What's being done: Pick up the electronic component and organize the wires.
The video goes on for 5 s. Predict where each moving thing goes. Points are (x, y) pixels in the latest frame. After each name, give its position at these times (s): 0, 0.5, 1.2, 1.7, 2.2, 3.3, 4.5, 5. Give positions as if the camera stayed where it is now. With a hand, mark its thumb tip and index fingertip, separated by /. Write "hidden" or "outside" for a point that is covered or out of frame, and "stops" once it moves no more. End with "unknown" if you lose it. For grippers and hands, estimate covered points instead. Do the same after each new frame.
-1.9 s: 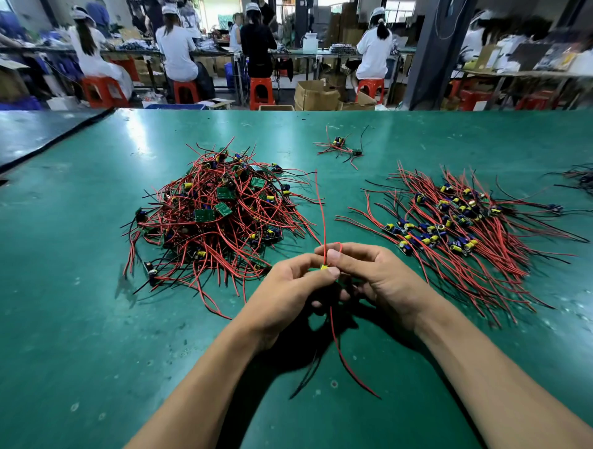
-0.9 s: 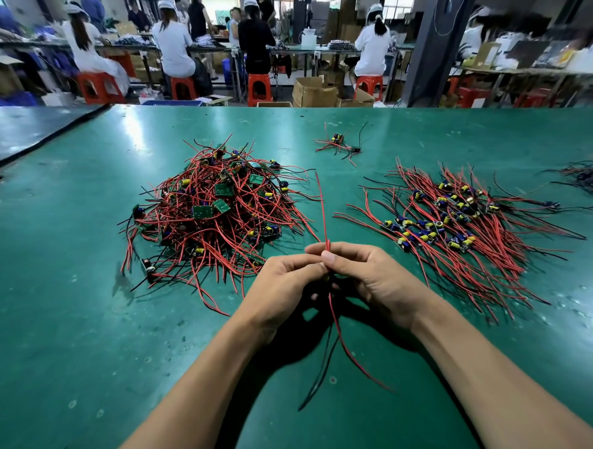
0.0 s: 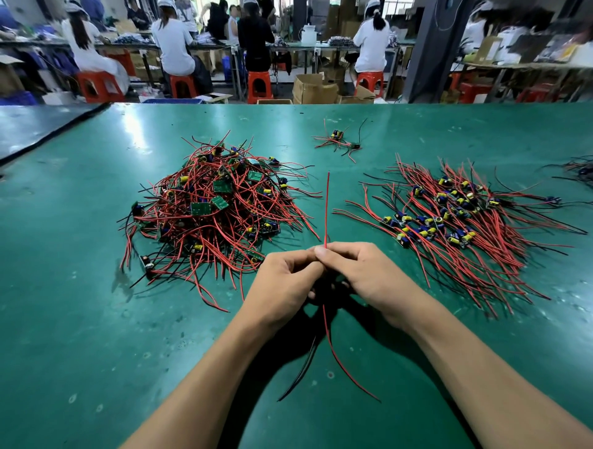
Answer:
left hand: (323, 265)/(340, 269) (328, 263)/(340, 266) (335, 274)/(343, 284) (333, 274)/(342, 286) (333, 274)/(340, 287) (325, 262)/(338, 271) (340, 276)/(346, 287) (337, 277)/(343, 290)
right hand: (318, 250)/(308, 265) (323, 239)/(319, 249) (355, 229)/(351, 222) (357, 234)/(356, 232) (364, 232)/(362, 232) (319, 249)/(328, 258) (365, 221)/(385, 232) (376, 214)/(391, 232)

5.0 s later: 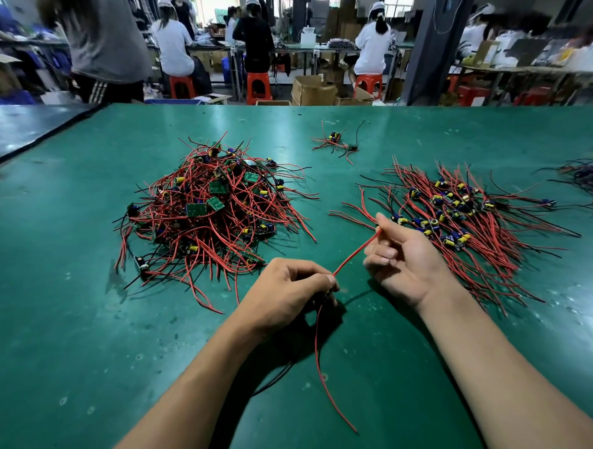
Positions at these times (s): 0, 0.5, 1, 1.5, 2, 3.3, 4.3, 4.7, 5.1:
small circuit board with red and black wires: (327, 293) (327, 295) (321, 274) (303, 244) (335, 233) (321, 282) (321, 291) (317, 285) (316, 281)
left hand: (331, 280)/(337, 292) (335, 282)/(340, 294) (319, 255)/(329, 265) (303, 237)/(304, 234) (313, 251)/(319, 230) (324, 270)/(324, 275) (330, 281)/(327, 286) (325, 275)/(321, 278) (321, 272)/(322, 273)
right hand: (371, 217)/(386, 235) (371, 219)/(387, 237) (358, 218)/(359, 241) (300, 270)/(310, 272) (343, 226)/(351, 251) (319, 251)/(325, 260) (359, 223)/(371, 231) (368, 217)/(380, 242) (377, 214)/(381, 234)

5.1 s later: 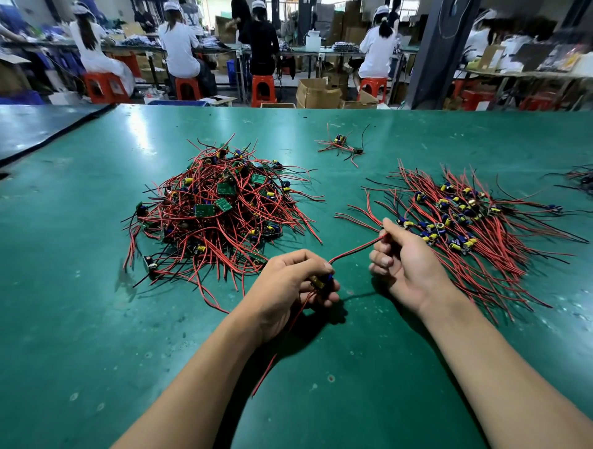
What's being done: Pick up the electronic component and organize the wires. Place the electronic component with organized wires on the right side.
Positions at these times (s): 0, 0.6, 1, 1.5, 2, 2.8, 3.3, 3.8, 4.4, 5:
small circuit board with red and black wires: (322, 282) (314, 249) (329, 254) hidden hidden hidden hidden hidden hidden hidden
small circuit board with red and black wires: hidden hidden hidden hidden hidden (266, 241) (323, 245) (341, 252) (352, 239) (363, 225)
left hand: (328, 273)/(329, 275) (299, 231)/(316, 241) (293, 224)/(334, 245) (318, 254)/(326, 259) (280, 248)/(251, 229) (285, 259)/(287, 254) (314, 261)/(314, 272) (321, 261)/(320, 271) (312, 254)/(310, 256) (305, 243)/(312, 269)
right hand: (383, 217)/(387, 237) (318, 243)/(330, 252) (309, 262)/(326, 242) (351, 247)/(364, 227) (348, 256)/(354, 257) (334, 259)/(339, 259) (325, 267)/(331, 246) (327, 265)/(334, 222) (339, 242)/(341, 224) (368, 215)/(332, 223)

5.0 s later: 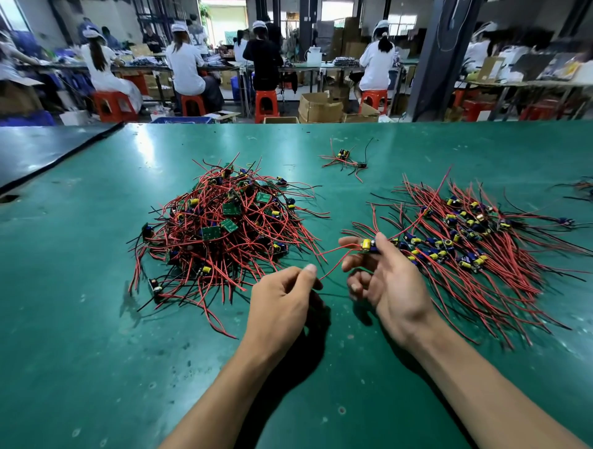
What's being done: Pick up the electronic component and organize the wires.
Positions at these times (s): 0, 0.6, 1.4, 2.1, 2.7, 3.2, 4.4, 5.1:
small circuit board with red and black wires: (370, 245) (322, 285) (323, 302) (317, 301) (319, 304) (319, 308) (316, 302) (323, 310)
left hand: (311, 265)/(319, 291) (325, 261)/(335, 278) (333, 293)/(336, 281) (330, 285)/(336, 292) (334, 284)/(339, 293) (333, 288)/(339, 295) (326, 281)/(332, 292) (338, 288)/(343, 299)
right hand: (375, 234)/(338, 243) (329, 260)/(321, 265) (332, 267)/(332, 276) (328, 276)/(329, 275) (327, 270)/(333, 277) (327, 269)/(331, 281) (332, 259)/(331, 264) (377, 233)/(376, 254)

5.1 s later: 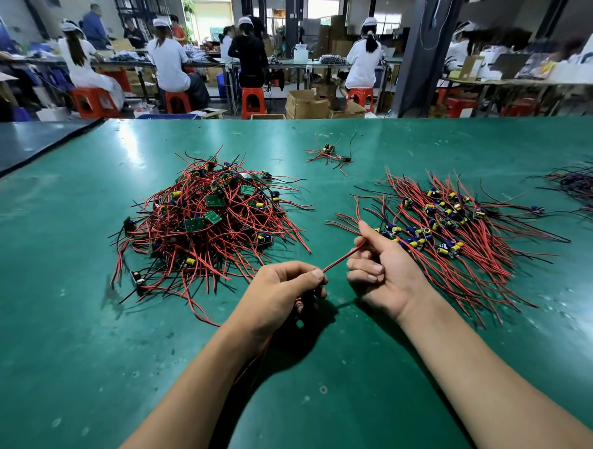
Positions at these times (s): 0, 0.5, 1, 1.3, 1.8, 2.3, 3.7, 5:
small circuit board with red and black wires: (307, 296) (303, 292) (304, 271) (303, 263) (303, 246) (314, 278) (309, 293) (308, 296)
left hand: (321, 274)/(326, 284) (312, 271)/(319, 279) (290, 249)/(305, 254) (299, 258)/(300, 247) (300, 258)/(297, 241) (320, 260)/(322, 270) (318, 269)/(322, 284) (318, 277)/(327, 284)
right hand: (359, 221)/(357, 241) (368, 218)/(354, 241) (318, 265)/(313, 265) (313, 275)/(316, 267) (314, 245)/(313, 267) (311, 269)/(319, 279) (318, 258)/(310, 264) (318, 260)/(312, 264)

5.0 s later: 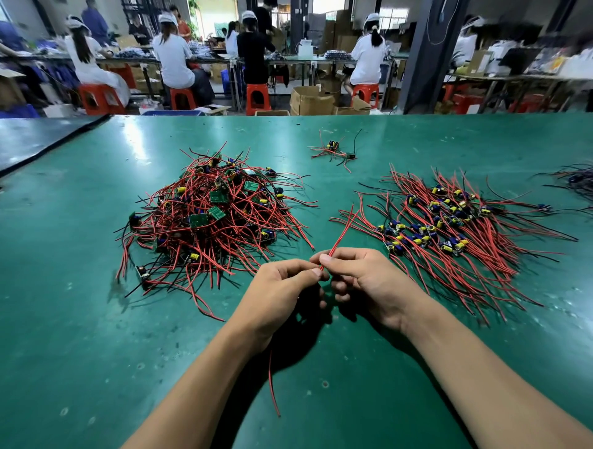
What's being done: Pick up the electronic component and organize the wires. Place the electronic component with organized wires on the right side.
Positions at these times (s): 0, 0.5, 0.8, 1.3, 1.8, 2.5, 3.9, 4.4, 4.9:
small circuit board with red and black wires: (309, 293) (310, 295) (312, 295) (311, 269) (363, 243) hidden (381, 248) stops
small circuit board with red and black wires: hidden hidden hidden hidden hidden (272, 266) (308, 275) (318, 273) (310, 264)
left hand: (320, 274)/(329, 281) (323, 276)/(331, 284) (324, 272)/(331, 281) (275, 229)/(313, 243) (300, 243)/(325, 256) (278, 265)/(276, 241) (310, 260)/(307, 241) (321, 261)/(307, 257) (322, 270)/(312, 254)
right hand: (320, 257)/(314, 261) (364, 224)/(356, 233) (371, 219)/(361, 230) (318, 243)/(331, 254) (355, 247)/(364, 239) (348, 261)/(353, 258) (310, 271)/(304, 260) (316, 255)/(308, 261) (317, 254)/(310, 256)

